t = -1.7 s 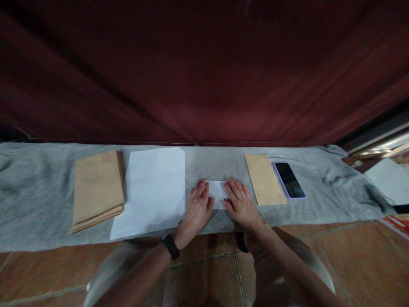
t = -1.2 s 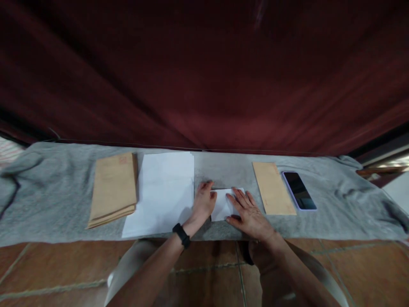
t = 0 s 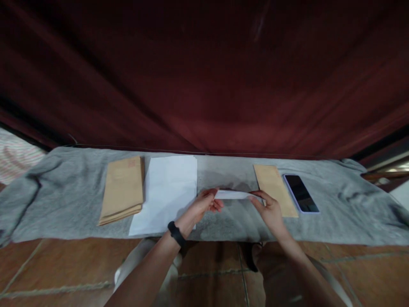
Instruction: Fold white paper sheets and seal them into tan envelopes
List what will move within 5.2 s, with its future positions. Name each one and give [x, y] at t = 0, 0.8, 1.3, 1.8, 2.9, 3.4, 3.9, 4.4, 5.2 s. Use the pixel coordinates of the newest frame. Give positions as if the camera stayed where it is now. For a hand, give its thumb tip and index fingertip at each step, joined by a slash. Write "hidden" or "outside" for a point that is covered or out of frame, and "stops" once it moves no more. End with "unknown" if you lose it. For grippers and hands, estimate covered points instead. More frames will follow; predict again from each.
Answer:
folded white paper: [235, 195] [233, 204] stops
tan envelope: [123, 186] [123, 186] hidden hidden [209, 188] [186, 183] [186, 190] stops
left hand: [221, 190]/[222, 197] [130, 189]/[108, 188] unknown
right hand: [251, 198]/[248, 197] [239, 201]/[238, 185] [230, 209]/[228, 195] [230, 208]/[228, 196] [234, 184]/[232, 185] [224, 191]/[221, 180] [204, 212]/[200, 200] [201, 210]/[198, 196] [199, 198]/[203, 183]

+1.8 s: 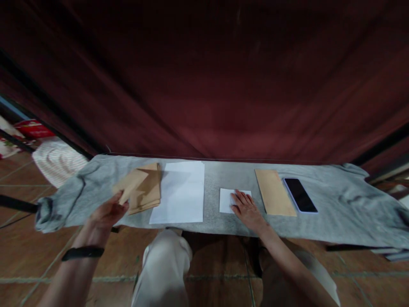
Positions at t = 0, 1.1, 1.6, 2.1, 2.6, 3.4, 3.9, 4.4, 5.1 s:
tan envelope: hidden [214, 186] [195, 183] [195, 189] [196, 192] [196, 192] [196, 192] [198, 190] [204, 183]
right hand: [234, 207]/[232, 196] [235, 183]/[234, 185] [227, 190]/[225, 180] [210, 209]/[207, 198] [207, 205]/[205, 194] [206, 197]/[210, 184] [218, 190]/[217, 183] [220, 187]/[218, 188] [225, 183]/[224, 183]

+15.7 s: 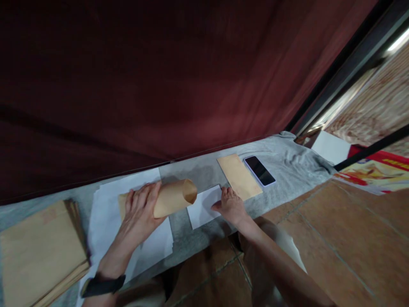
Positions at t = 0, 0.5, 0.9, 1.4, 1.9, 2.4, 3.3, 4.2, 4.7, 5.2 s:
folded white paper: [206, 206] [210, 201] [218, 185] [214, 189] [214, 190] [213, 191] [213, 194] [213, 195] [214, 195] hidden
tan envelope: [158, 201] [156, 206] [157, 207] [160, 206] [162, 204] [170, 201] [179, 202] [180, 202] [181, 202] [193, 176]
left hand: [166, 208]/[159, 183] [160, 216]/[158, 187] [162, 218]/[160, 187] [166, 216]/[163, 186] [170, 213]/[167, 185] [178, 210]/[174, 183] [183, 209]/[186, 185] [184, 210]/[187, 186] [184, 211]/[188, 186] [188, 199]/[180, 192]
right hand: [214, 206]/[221, 191] [222, 196]/[226, 197] [231, 185]/[228, 183] [226, 186]/[221, 184] [223, 188]/[218, 189] [215, 190]/[218, 202] [211, 195]/[211, 199] [209, 196]/[211, 200] [210, 196]/[211, 200] [219, 188]/[219, 190]

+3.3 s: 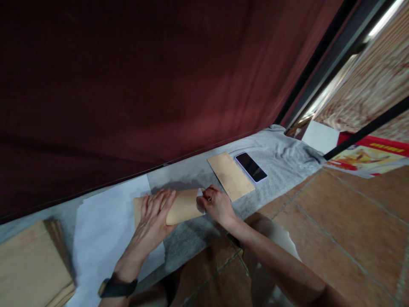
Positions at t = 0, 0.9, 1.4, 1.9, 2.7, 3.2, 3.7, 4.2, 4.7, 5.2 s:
tan envelope: [170, 209] [171, 209] [172, 209] [182, 181] [177, 191] [178, 191] [188, 198] [187, 202] [189, 205] [189, 205]
left hand: [174, 216]/[174, 192] [175, 217]/[175, 192] [175, 218]/[176, 193] [176, 207]/[169, 200] [197, 213]/[196, 210] [191, 216]/[188, 215] [193, 228]/[189, 226] [197, 233]/[192, 226] [184, 214]/[183, 212] [200, 191]/[199, 179]
right hand: [201, 198]/[202, 203] [200, 200]/[203, 204] [201, 200]/[202, 204] [209, 191]/[210, 193] [199, 202]/[199, 202] [203, 202]/[204, 201] [208, 205]/[208, 205] [192, 223]/[185, 206] [190, 227]/[185, 210] [189, 226]/[187, 211]

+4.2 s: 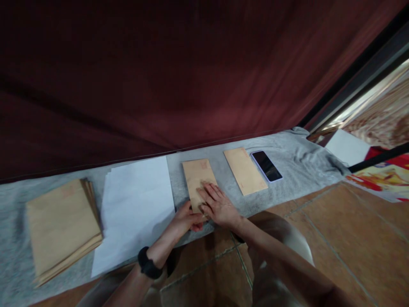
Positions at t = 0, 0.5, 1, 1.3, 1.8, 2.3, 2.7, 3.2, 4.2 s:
left hand: [208, 215]/[203, 209] [198, 196]/[198, 194] [214, 179]/[214, 168] [212, 180]/[212, 170] [208, 205]/[206, 188] [206, 221]/[208, 210] [205, 218]/[208, 211] [204, 214]/[205, 214] [203, 234]/[209, 213]
right hand: [203, 207]/[199, 190] [201, 209]/[198, 193] [200, 208]/[199, 195] [200, 208]/[199, 194] [210, 199]/[200, 199] [219, 211]/[212, 208] [220, 209]/[217, 211] [219, 208]/[214, 203] [204, 238]/[202, 213]

